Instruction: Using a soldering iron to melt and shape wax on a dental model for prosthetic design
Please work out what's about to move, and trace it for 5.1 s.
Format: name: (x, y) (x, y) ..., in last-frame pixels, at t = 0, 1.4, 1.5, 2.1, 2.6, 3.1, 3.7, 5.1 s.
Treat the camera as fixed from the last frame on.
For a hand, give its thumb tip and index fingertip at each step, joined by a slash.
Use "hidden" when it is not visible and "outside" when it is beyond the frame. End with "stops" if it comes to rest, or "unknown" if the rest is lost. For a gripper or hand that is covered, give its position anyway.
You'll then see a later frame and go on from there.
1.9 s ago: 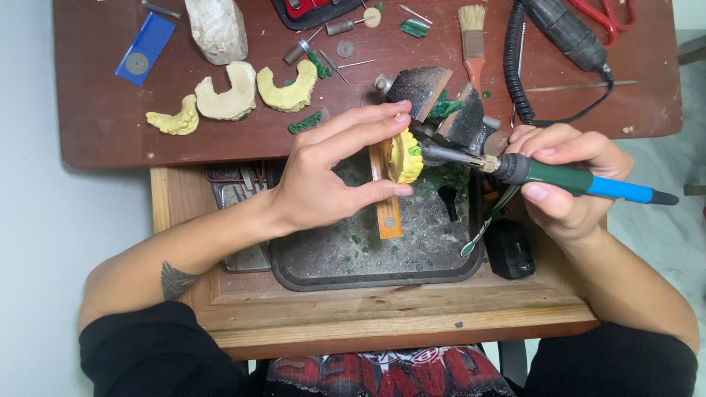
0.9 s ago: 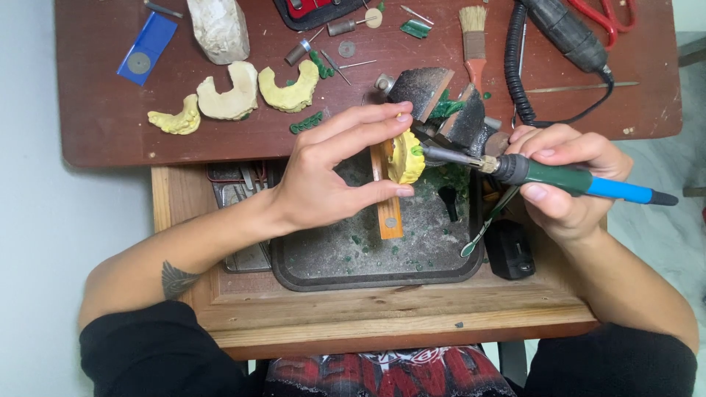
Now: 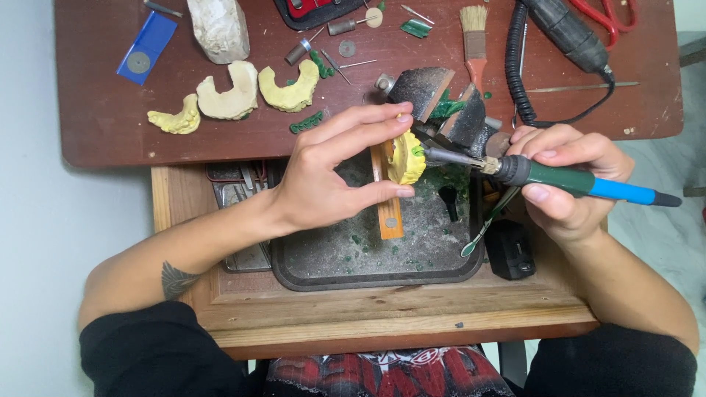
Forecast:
soldering iron with green and blue handle: (553, 176) (555, 179) (554, 179) (552, 178) (588, 157) (595, 150) (590, 147) (555, 183)
right hand: (526, 188)/(547, 163) (532, 189)/(551, 165) (529, 190)/(549, 166) (528, 190)/(548, 164) (579, 166)/(587, 137) (585, 153)/(596, 137) (580, 151)/(592, 133) (532, 193)/(550, 170)

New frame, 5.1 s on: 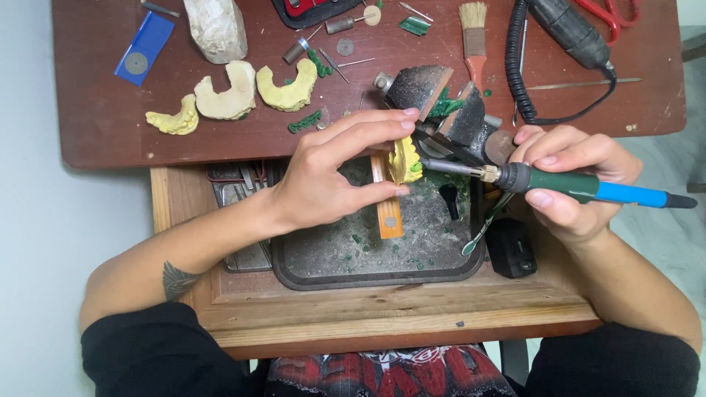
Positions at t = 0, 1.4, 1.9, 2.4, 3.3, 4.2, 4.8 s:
soldering iron with green and blue handle: (555, 182) (554, 183) (553, 182) (553, 182) (584, 166) (604, 154) (594, 147)
left hand: (411, 191)/(410, 130) (410, 194)/(410, 130) (410, 194)/(410, 130) (410, 193)/(410, 131) (400, 175)/(388, 135) (400, 171)/(383, 135) (395, 165)/(400, 143)
right hand: (531, 192)/(550, 169) (529, 191)/(549, 170) (530, 192)/(551, 171) (529, 191)/(551, 170) (572, 177)/(584, 148) (591, 155)/(601, 136) (580, 150)/(595, 133)

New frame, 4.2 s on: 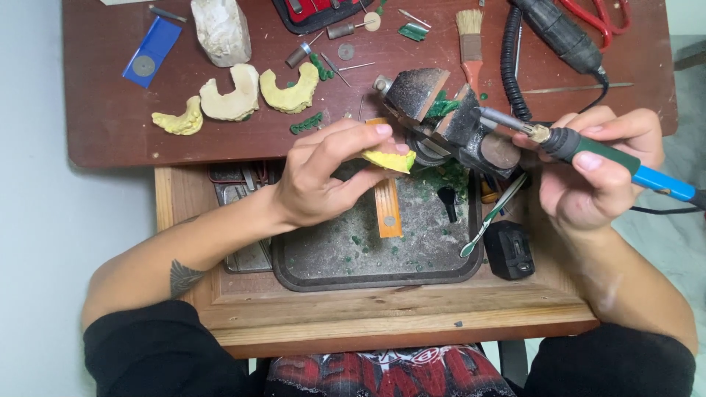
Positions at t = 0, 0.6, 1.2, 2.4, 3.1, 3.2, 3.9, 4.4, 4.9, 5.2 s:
soldering iron with green and blue handle: (596, 153) (586, 147) (585, 149) (548, 179) (546, 178) (546, 178) (545, 181) (545, 182) (548, 181) (563, 170)
left hand: (399, 168)/(382, 132) (394, 163)/(399, 141) stops
right hand: (583, 154)/(593, 136) (573, 149)/(587, 134) (572, 150)/(587, 134) (525, 190)/(543, 168) (521, 189)/(541, 167) (520, 189)/(541, 166) (520, 190)/(542, 169) (520, 191)/(541, 169) (523, 191)/(544, 168) (543, 177)/(561, 152)

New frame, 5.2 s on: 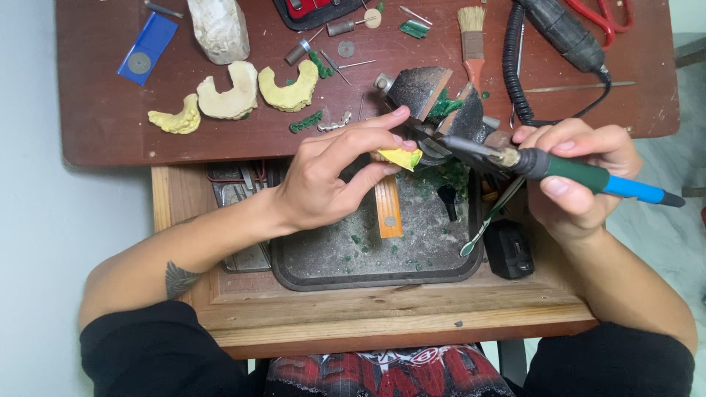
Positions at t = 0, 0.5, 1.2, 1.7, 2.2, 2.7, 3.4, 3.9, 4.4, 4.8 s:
soldering iron with green and blue handle: (566, 171) (586, 149) (585, 147) (564, 178) (555, 182) (555, 181) (555, 182) (557, 182) (559, 179) (588, 151)
right hand: (545, 178)/(565, 152) (573, 153)/(588, 135) (573, 149)/(588, 133) (542, 186)/(561, 162) (532, 192)/(553, 168) (532, 192)/(552, 169) (531, 192)/(551, 169) (533, 193)/(553, 169) (534, 189)/(556, 165) (573, 155)/(588, 137)

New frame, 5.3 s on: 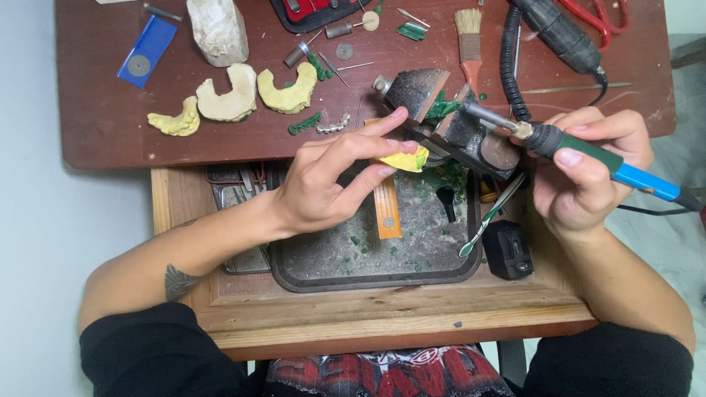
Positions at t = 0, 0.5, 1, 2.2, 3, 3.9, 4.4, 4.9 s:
soldering iron with green and blue handle: (578, 150) (580, 151) (557, 180) (557, 181) (558, 180) (579, 152) stops
right hand: (565, 155)/(581, 137) (567, 154)/(581, 139) (533, 189)/(553, 165) (533, 190)/(553, 167) (535, 190)/(554, 167) (567, 156)/(581, 139) (561, 154)/(577, 138) (561, 154)/(577, 138)

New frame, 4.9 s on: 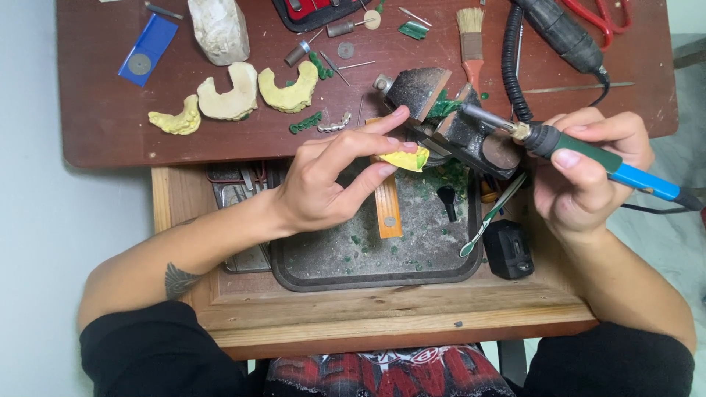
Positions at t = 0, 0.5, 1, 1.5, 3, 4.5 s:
soldering iron with green and blue handle: (577, 150) (561, 175) (557, 175) (558, 175) (558, 176) (577, 151)
right hand: (563, 153)/(579, 138) (539, 184)/(558, 160) (533, 186)/(553, 162) (536, 184)/(555, 160) (535, 185)/(555, 161) (562, 154)/(578, 138)

